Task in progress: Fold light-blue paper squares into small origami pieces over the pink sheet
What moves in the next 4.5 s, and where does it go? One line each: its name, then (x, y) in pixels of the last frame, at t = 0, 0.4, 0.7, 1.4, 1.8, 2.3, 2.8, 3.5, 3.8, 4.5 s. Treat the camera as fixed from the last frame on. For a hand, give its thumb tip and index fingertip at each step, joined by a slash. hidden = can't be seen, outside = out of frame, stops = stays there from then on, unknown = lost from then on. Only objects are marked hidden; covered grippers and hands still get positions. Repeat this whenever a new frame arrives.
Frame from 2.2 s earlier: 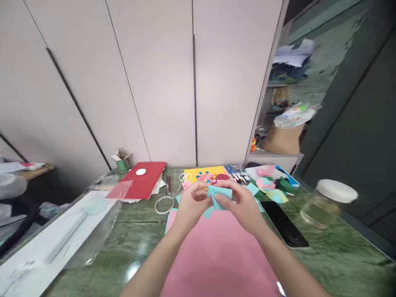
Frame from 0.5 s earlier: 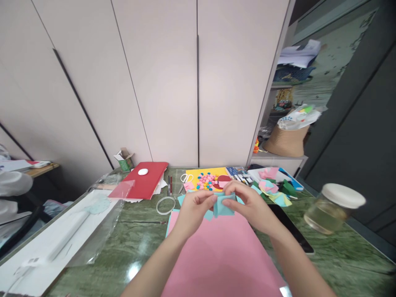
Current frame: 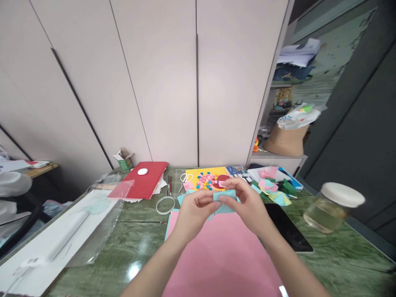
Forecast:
small light-blue folded paper: (224, 201) (224, 202) (226, 201) (228, 202) (228, 202) (224, 196) (224, 196) (224, 194) stops
left hand: (223, 203)/(223, 197) (221, 202)/(213, 194) (221, 202)/(215, 202) (222, 203)/(225, 196) (222, 203)/(225, 196) (219, 200)/(221, 193) (219, 202)/(222, 193) (220, 204)/(221, 189) stops
right hand: (221, 196)/(223, 188) (224, 194)/(234, 200) (227, 192)/(238, 202) (235, 188)/(239, 203) (239, 186)/(242, 204) (223, 195)/(224, 198) (223, 194)/(226, 200) (223, 192)/(221, 196) stops

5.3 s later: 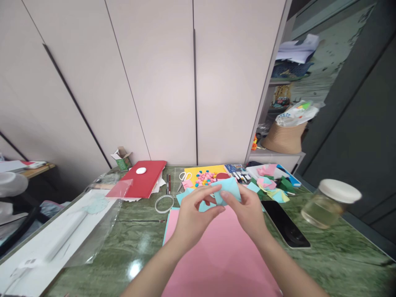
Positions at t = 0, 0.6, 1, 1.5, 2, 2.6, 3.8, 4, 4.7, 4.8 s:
small light-blue folded paper: (226, 191) (226, 190) (226, 189) (224, 186) (225, 186) (219, 184) (221, 192) (222, 193) (222, 200) (222, 200)
left hand: (223, 208)/(221, 187) (219, 204)/(220, 187) (217, 206)/(219, 185) (215, 203)/(218, 183) (214, 200)/(218, 184) (212, 193)/(211, 182) (213, 199)/(215, 187) (214, 200)/(217, 189) (217, 203)/(218, 189) (217, 202)/(219, 190)
right hand: (223, 191)/(220, 194) (222, 190)/(218, 192) (222, 190)/(219, 192) (218, 195)/(216, 196) (219, 194)/(216, 194) (217, 196)/(212, 200) (220, 194)/(217, 191) (220, 195)/(217, 193) (225, 193)/(233, 202) (226, 193)/(234, 203)

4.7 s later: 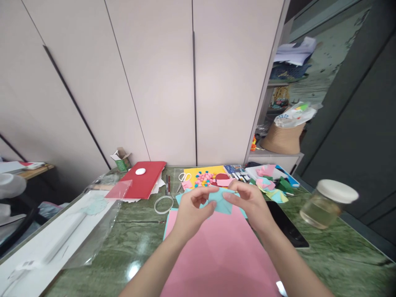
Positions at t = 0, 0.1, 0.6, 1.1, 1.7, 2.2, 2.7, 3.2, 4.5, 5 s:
small light-blue folded paper: (221, 200) (221, 200) (227, 191) (220, 196) (217, 197) (216, 199) (224, 191) (220, 191) (219, 192) (216, 195)
left hand: (216, 203)/(217, 190) (216, 203)/(217, 190) (215, 197)/(208, 185) (220, 201)/(214, 190) (216, 196)/(212, 190) (218, 198)/(213, 189) (214, 197)/(213, 191) (215, 193)/(214, 190) (211, 198)/(216, 186) (218, 198)/(221, 191)
right hand: (224, 193)/(232, 202) (225, 193)/(233, 203) (238, 183)/(242, 195) (229, 188)/(235, 202) (225, 187)/(230, 199) (224, 189)/(230, 202) (232, 182)/(231, 191) (229, 182)/(226, 193) (229, 184)/(232, 191) (219, 191)/(224, 192)

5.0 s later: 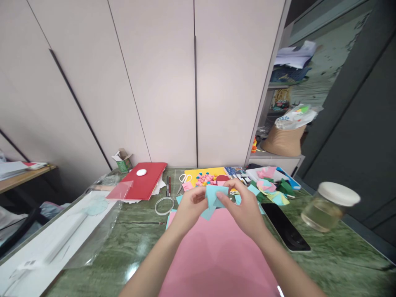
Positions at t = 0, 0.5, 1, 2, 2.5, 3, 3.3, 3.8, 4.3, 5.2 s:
small light-blue folded paper: (217, 196) (214, 199) (216, 203) (222, 204) (220, 203) (221, 204) (219, 201) (220, 201) stops
left hand: (219, 199)/(222, 192) (215, 196)/(217, 199) (216, 199)/(216, 199) (218, 202)/(219, 191) (215, 200)/(215, 191) (215, 201)/(215, 191) (213, 199)/(210, 189) (212, 197)/(209, 194) stops
right hand: (220, 193)/(225, 194) (222, 192)/(219, 194) (221, 194)/(218, 194) (221, 197)/(223, 194) (224, 193)/(229, 200) (227, 190)/(231, 199) (221, 197)/(224, 199) (220, 197)/(226, 201) (223, 194)/(228, 202) (231, 187)/(230, 199)

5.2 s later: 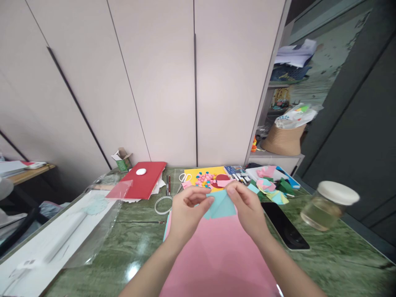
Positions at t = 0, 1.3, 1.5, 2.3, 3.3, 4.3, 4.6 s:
small light-blue folded paper: (221, 203) (221, 199) stops
left hand: (213, 198)/(209, 194) (212, 200)/(217, 196) (214, 203)/(217, 191) (215, 210)/(220, 188) stops
right hand: (230, 186)/(230, 199) (219, 196)/(218, 200) (219, 197)/(214, 198) (219, 196)/(216, 202) (220, 195)/(215, 199) (222, 194)/(215, 194) (223, 194)/(220, 197)

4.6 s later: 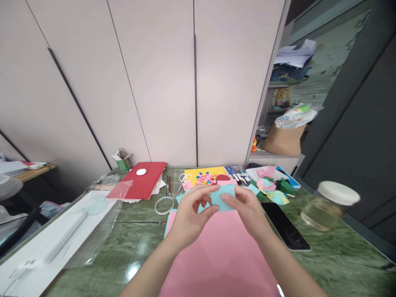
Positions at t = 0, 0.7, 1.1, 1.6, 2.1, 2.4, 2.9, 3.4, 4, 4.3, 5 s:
small light-blue folded paper: (223, 197) (218, 202) (218, 203) (217, 203) (215, 201) (215, 199) (219, 197) (222, 194) (225, 193) (222, 193) (215, 202)
left hand: (217, 207)/(219, 188) (219, 203)/(215, 194) (219, 203)/(216, 198) (218, 204)/(216, 198) (215, 201)/(215, 198) (213, 199)/(214, 189) (213, 200)/(211, 194) (212, 197)/(213, 189) (212, 197)/(208, 188) (205, 191)/(208, 185) (217, 200)/(210, 192)
right hand: (223, 194)/(220, 197) (222, 195)/(228, 204) (225, 193)/(229, 202) (226, 193)/(228, 195) (226, 194)/(228, 196) (226, 190)/(229, 191) (231, 187)/(233, 183) (233, 185)/(234, 180) (239, 187)/(245, 179) (238, 186)/(243, 178) (225, 192)/(229, 179)

